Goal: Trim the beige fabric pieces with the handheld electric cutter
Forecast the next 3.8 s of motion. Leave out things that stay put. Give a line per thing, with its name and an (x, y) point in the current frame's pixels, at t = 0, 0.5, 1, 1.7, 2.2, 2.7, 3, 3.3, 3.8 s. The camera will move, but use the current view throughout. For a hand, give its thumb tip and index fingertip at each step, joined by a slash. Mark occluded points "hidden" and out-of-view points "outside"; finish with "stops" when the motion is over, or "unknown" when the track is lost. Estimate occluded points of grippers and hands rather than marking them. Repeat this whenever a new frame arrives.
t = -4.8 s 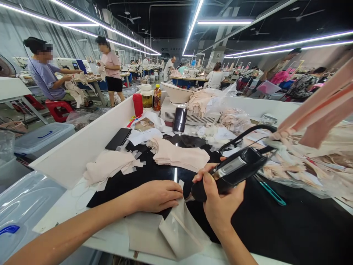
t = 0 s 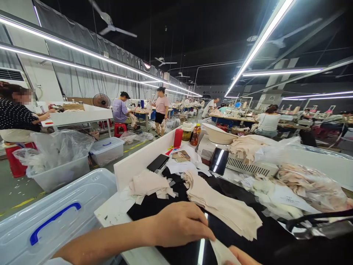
beige fabric piece: (222, 253) (213, 239) (211, 238) (217, 201) (216, 201) (220, 202) stops
beige fabric piece: hidden hidden hidden hidden hidden (155, 185) (155, 185) (155, 184) (182, 225)
left hand: (211, 237)/(213, 239) (218, 230)/(214, 246) (210, 207)/(200, 223) (201, 175)/(198, 175) (197, 180)/(193, 177) (155, 178)/(155, 179) (156, 175)/(155, 178) (158, 173)/(159, 176) (187, 213)/(186, 214)

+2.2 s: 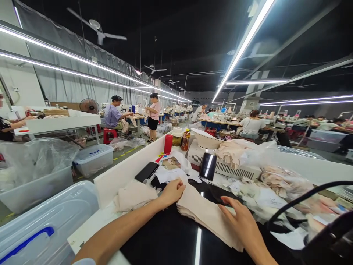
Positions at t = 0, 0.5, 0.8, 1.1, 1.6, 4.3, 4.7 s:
black handheld electric cutter: (331, 247) (331, 247) (331, 247) (331, 247) (331, 247) (331, 247) outside
beige fabric piece: hidden (144, 196) (144, 196) (143, 197) (170, 244) outside outside
left hand: (187, 188)/(184, 185) (144, 189)/(144, 190) (145, 186)/(144, 189) (146, 184)/(148, 187) (176, 230)/(175, 231) outside unknown
right hand: (221, 205)/(220, 200) (208, 226)/(205, 221) (204, 235)/(200, 232) (199, 242)/(196, 243) (179, 232)/(171, 230) unknown

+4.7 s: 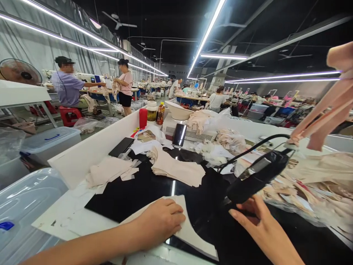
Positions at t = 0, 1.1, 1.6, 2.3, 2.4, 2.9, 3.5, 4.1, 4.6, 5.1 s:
black handheld electric cutter: (257, 177) (196, 142) (200, 143) (204, 143) (205, 143) (205, 143) (205, 145) (202, 147) (219, 150) (269, 171)
beige fabric piece: (174, 217) (168, 229) (168, 228) (167, 227) (167, 227) (167, 227) (166, 228) (166, 229) (170, 218) (151, 205)
right hand: (230, 206)/(237, 196) (201, 166)/(210, 161) (201, 167)/(210, 163) (201, 168)/(211, 163) (202, 167)/(212, 163) (200, 167)/(210, 163) (199, 167)/(209, 163) (196, 168)/(206, 164) (200, 168)/(214, 164) (218, 188)/(233, 182)

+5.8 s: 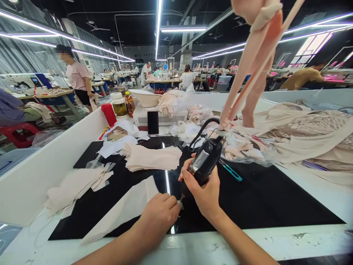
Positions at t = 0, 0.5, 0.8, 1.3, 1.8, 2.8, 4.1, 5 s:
black handheld electric cutter: (203, 163) (202, 163) (203, 163) (204, 163) (204, 164) (211, 168) (197, 166) (205, 167)
left hand: (175, 206)/(173, 218) (174, 205)/(173, 211) (174, 205)/(173, 212) (174, 206)/(175, 212) (174, 207)/(177, 209) (168, 206)/(168, 210) (169, 210)/(170, 210) (168, 209)/(170, 210)
right hand: (182, 168)/(193, 162) (181, 168)/(193, 162) (181, 168)/(193, 161) (181, 168)/(195, 161) (183, 168)/(194, 160) (186, 173)/(199, 164) (176, 169)/(187, 159) (184, 169)/(195, 160)

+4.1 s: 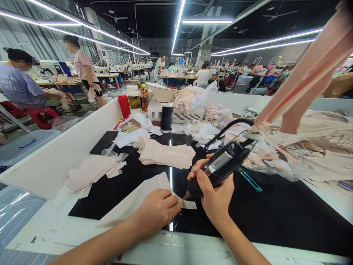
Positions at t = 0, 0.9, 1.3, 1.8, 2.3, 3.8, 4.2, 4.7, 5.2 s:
black handheld electric cutter: (219, 168) (228, 171) (228, 175) (232, 175) (225, 175) (234, 159) (222, 161) (216, 160) (214, 160)
beige fabric piece: (143, 197) (144, 196) (143, 196) (144, 196) (143, 195) (170, 201) (164, 217) (160, 217) (157, 218)
left hand: (178, 207)/(179, 207) (178, 206)/(179, 207) (177, 206)/(178, 208) (177, 206)/(179, 207) (176, 206)/(178, 208) (163, 206)/(168, 212) (179, 206)/(187, 188) (176, 213)/(183, 189) (173, 211)/(180, 194)
right hand: (195, 168)/(207, 160) (203, 169)/(216, 161) (202, 175)/(214, 165) (203, 174)/(216, 165) (199, 175)/(212, 165) (213, 156)/(223, 154) (203, 160)/(212, 156) (196, 161)/(206, 156) (194, 160)/(205, 155)

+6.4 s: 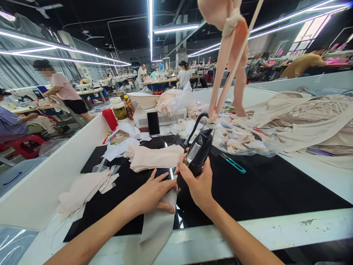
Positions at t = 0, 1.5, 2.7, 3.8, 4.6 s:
black handheld electric cutter: (196, 156) (195, 163) (196, 162) (207, 160) (216, 167)
left hand: (174, 215)/(178, 192) (169, 213)/(178, 187) (169, 214)/(180, 198) (158, 216)/(167, 218) (160, 194)/(165, 193)
right hand: (178, 161)/(186, 155) (177, 169)/(185, 161) (175, 170)/(184, 161) (187, 164)/(197, 155) (193, 173)/(200, 162)

